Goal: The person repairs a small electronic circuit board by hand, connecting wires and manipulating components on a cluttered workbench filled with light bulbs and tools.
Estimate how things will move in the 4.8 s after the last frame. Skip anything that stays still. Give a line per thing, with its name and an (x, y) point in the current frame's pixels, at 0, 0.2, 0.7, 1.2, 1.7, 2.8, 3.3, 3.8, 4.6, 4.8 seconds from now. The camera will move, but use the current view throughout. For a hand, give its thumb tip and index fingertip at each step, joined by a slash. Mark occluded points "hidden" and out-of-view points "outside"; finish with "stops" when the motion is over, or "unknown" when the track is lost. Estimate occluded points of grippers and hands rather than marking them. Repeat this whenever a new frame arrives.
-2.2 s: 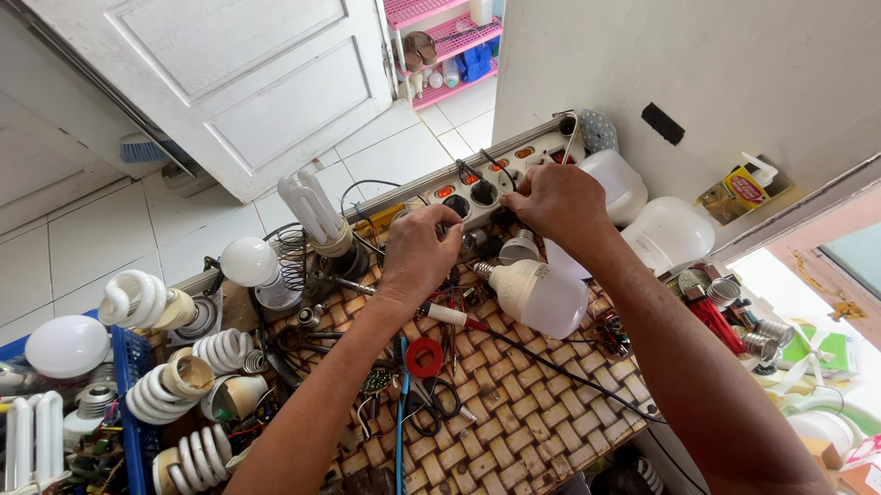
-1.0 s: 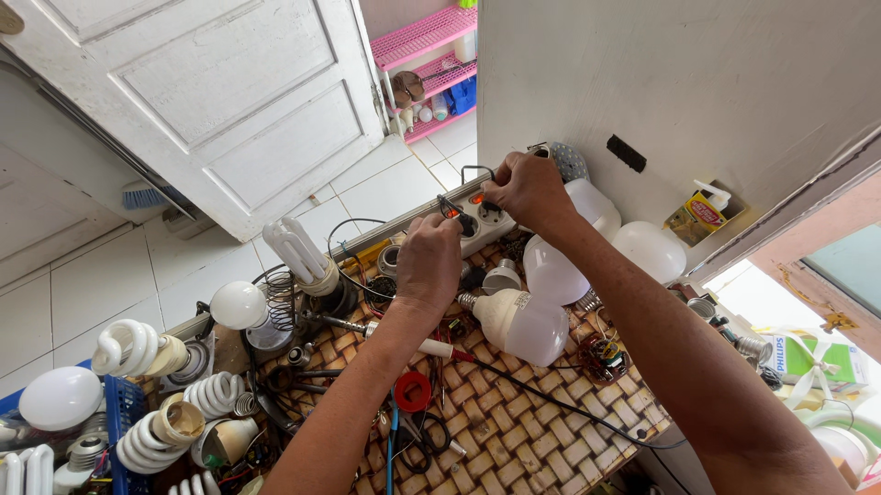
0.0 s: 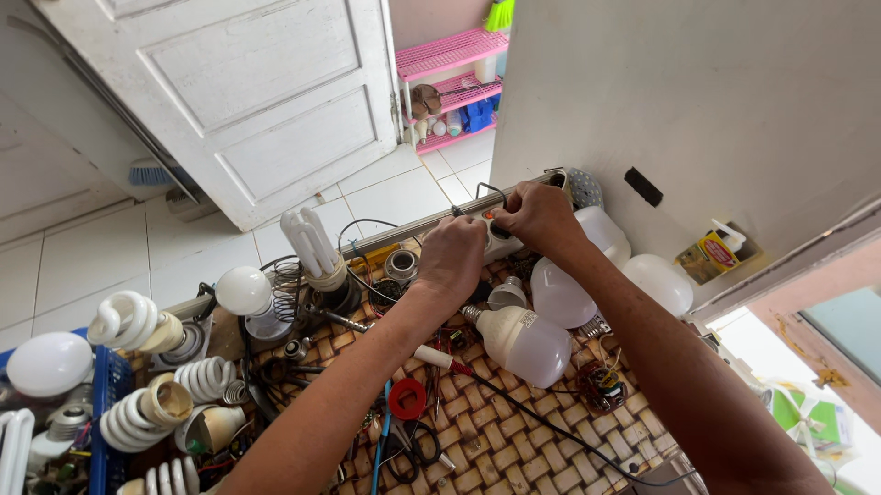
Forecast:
small round green circuit board with white wires: (358, 420) (358, 420) (358, 420) (358, 420) (358, 420) (358, 420) (358, 420) (353, 417) (335, 406) (334, 408)
left hand: (473, 253)/(477, 243) (475, 256)/(472, 248) (408, 283)/(423, 287) (319, 348)/(321, 337) (230, 437)/(248, 422) (254, 421)/(255, 415) (255, 414)/(260, 409) (256, 407)/(261, 399) (243, 401)/(245, 394) (246, 401)/(246, 393)
right hand: (493, 213)/(510, 215) (492, 212)/(514, 227) (491, 217)/(508, 219) (383, 316)/(389, 304) (382, 378)/(378, 374) (375, 415)/(366, 412) (367, 431)/(356, 423) (343, 409)/(337, 404) (296, 394)/(285, 389) (295, 397)/(284, 393)

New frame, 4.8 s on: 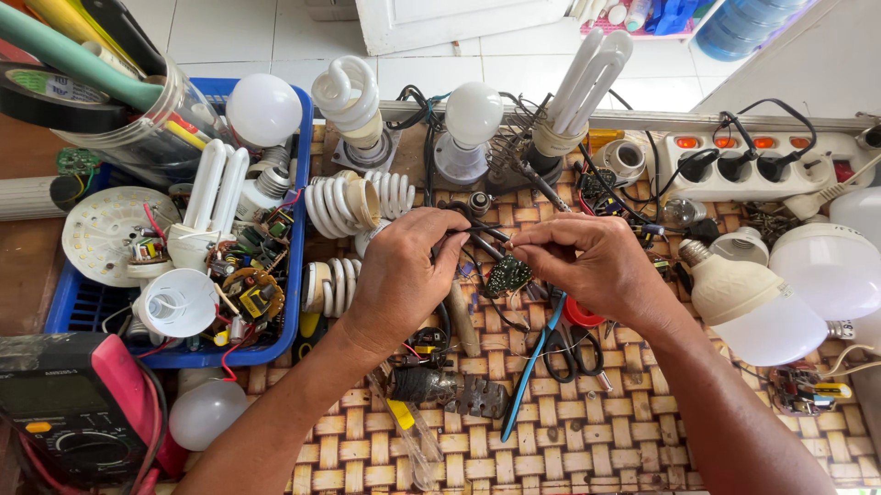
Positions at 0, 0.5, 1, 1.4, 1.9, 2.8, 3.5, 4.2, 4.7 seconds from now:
right hand: (520, 251)/(510, 242) (520, 251)/(509, 240) (526, 249)/(517, 238) (528, 248)/(519, 238) (531, 250)/(531, 239) (523, 253)/(521, 242) (527, 251)/(525, 242) (519, 261)/(517, 252) (526, 254)/(526, 244)

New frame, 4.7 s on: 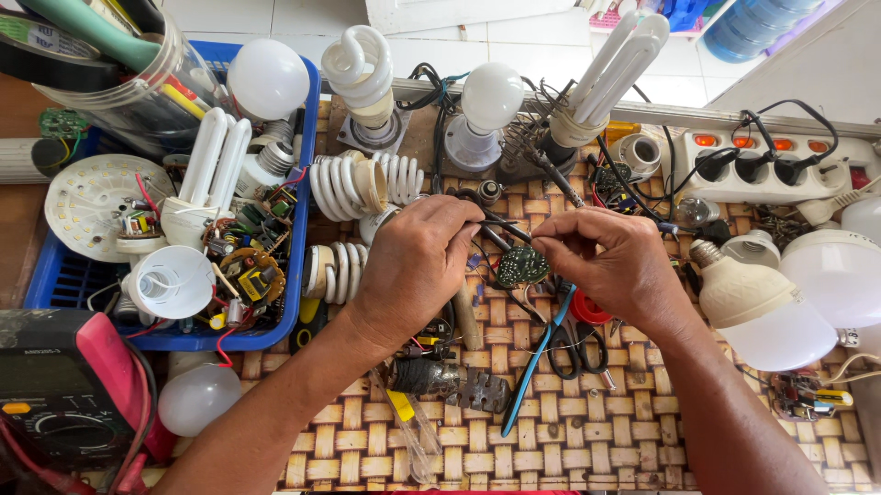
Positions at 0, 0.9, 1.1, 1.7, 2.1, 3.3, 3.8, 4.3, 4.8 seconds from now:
left hand: (480, 224)/(486, 216) (482, 224)/(488, 216) (481, 223)/(489, 216) (482, 225)/(489, 218) (482, 224)/(490, 217) (478, 223)/(484, 216) (479, 222)/(487, 215) (468, 226)/(470, 213) (456, 230)/(463, 224)
right hand: (540, 246)/(541, 236) (543, 242)/(541, 232) (541, 244)/(540, 234) (542, 242)/(541, 232) (542, 241)/(541, 232) (538, 246)/(539, 236) (543, 241)/(541, 231) (543, 268)/(539, 256) (551, 283)/(544, 270)

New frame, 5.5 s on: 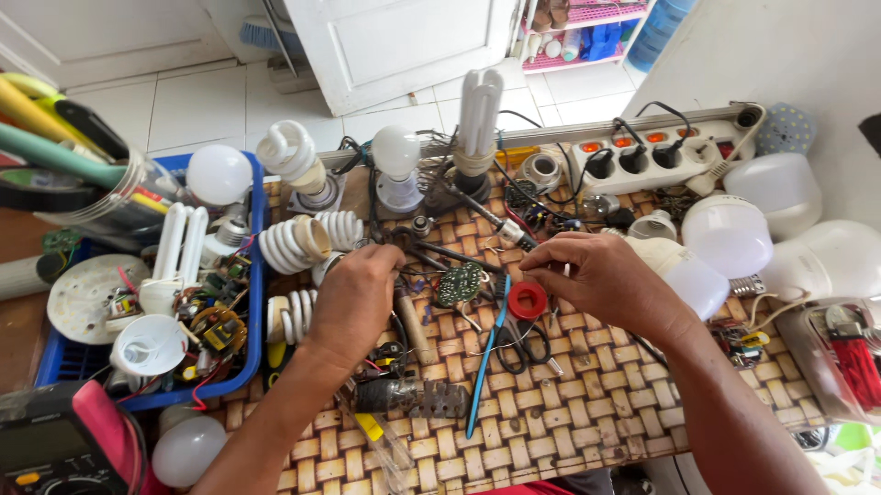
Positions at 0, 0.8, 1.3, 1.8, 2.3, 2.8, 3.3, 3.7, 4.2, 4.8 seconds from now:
black plug with thin cord: (668, 157) (668, 157) (666, 153) (661, 153) (663, 174) (652, 191) hidden hidden hidden (645, 173)
left hand: (393, 275)/(401, 267) (500, 225)/(503, 215) (629, 180)/(626, 176) (580, 177)/(574, 173) (511, 208)/(505, 199) (438, 272)/(439, 263) (437, 251)/(438, 245) (475, 248)/(476, 242) (522, 221)/(522, 218) (457, 309)/(476, 265)
right hand: (530, 274)/(523, 265) (720, 147)/(714, 148) (677, 153)/(676, 157) (668, 149)/(676, 162) (676, 153)/(689, 171) (661, 175)/(676, 191) (622, 157)/(639, 157) (613, 164)/(625, 163) (607, 179)/(615, 174) (505, 270)/(508, 267)

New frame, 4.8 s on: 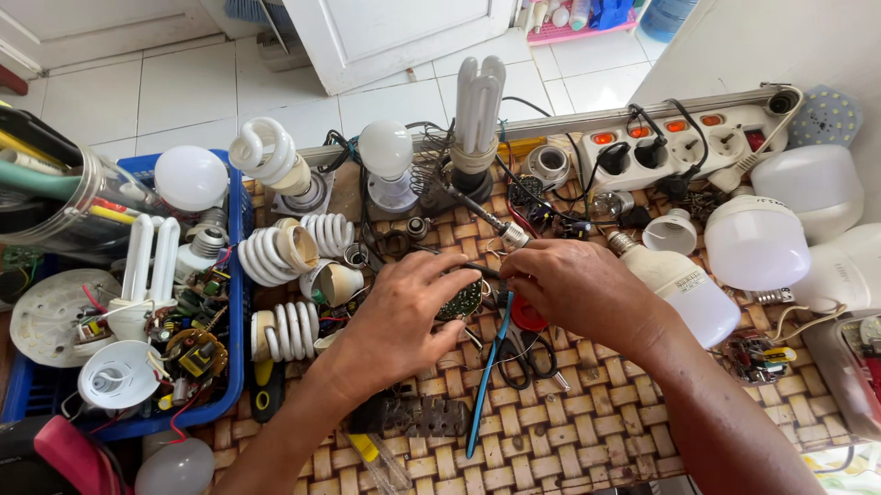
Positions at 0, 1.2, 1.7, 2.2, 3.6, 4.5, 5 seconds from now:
small round green circuit board with white wires: (461, 298) (410, 257) (410, 256) (395, 252) (403, 256) stops
left hand: (456, 326)/(477, 277) (410, 272)/(405, 218) (410, 273)/(409, 216) (397, 264)/(400, 205) (400, 268)/(409, 212) (404, 272)/(411, 220) (402, 272)/(411, 222)
right hand: (509, 283)/(513, 278) (464, 301)/(444, 274) (458, 282)/(456, 262) (471, 268)/(467, 251) (543, 260)/(546, 243) (528, 271)/(537, 261) (532, 274)/(530, 256)

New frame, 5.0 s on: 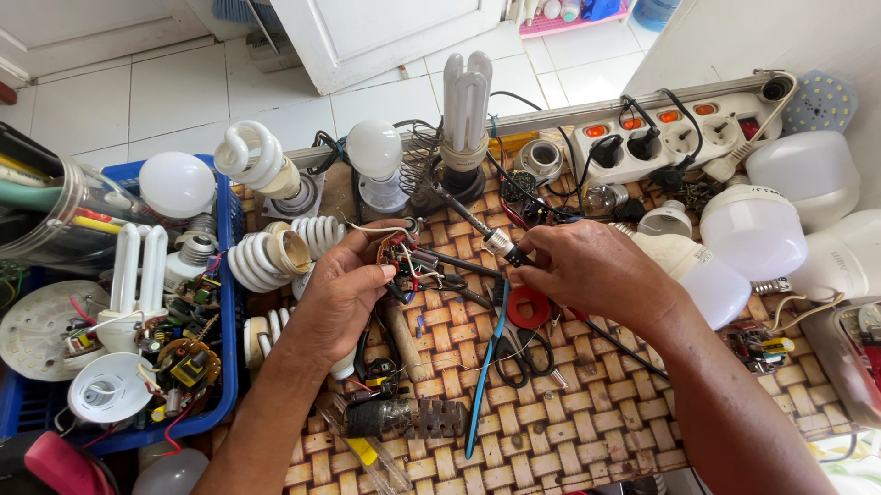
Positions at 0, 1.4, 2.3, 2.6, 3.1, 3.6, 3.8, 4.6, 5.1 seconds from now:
left hand: (393, 274)/(401, 222) (394, 275)/(402, 223) (390, 266)/(400, 221) (380, 260)/(395, 218) (380, 262)/(396, 222) (388, 265)/(404, 223) (399, 271)/(419, 231) (394, 264)/(412, 234) (398, 267)/(416, 237)
right hand: (524, 271)/(523, 253) (529, 251)/(526, 252) (563, 229)/(570, 208) (595, 203)/(576, 198) (530, 303)/(542, 283) (540, 285)/(543, 265) (539, 278)/(540, 265) (554, 217)/(562, 207) (569, 211)/(549, 207)

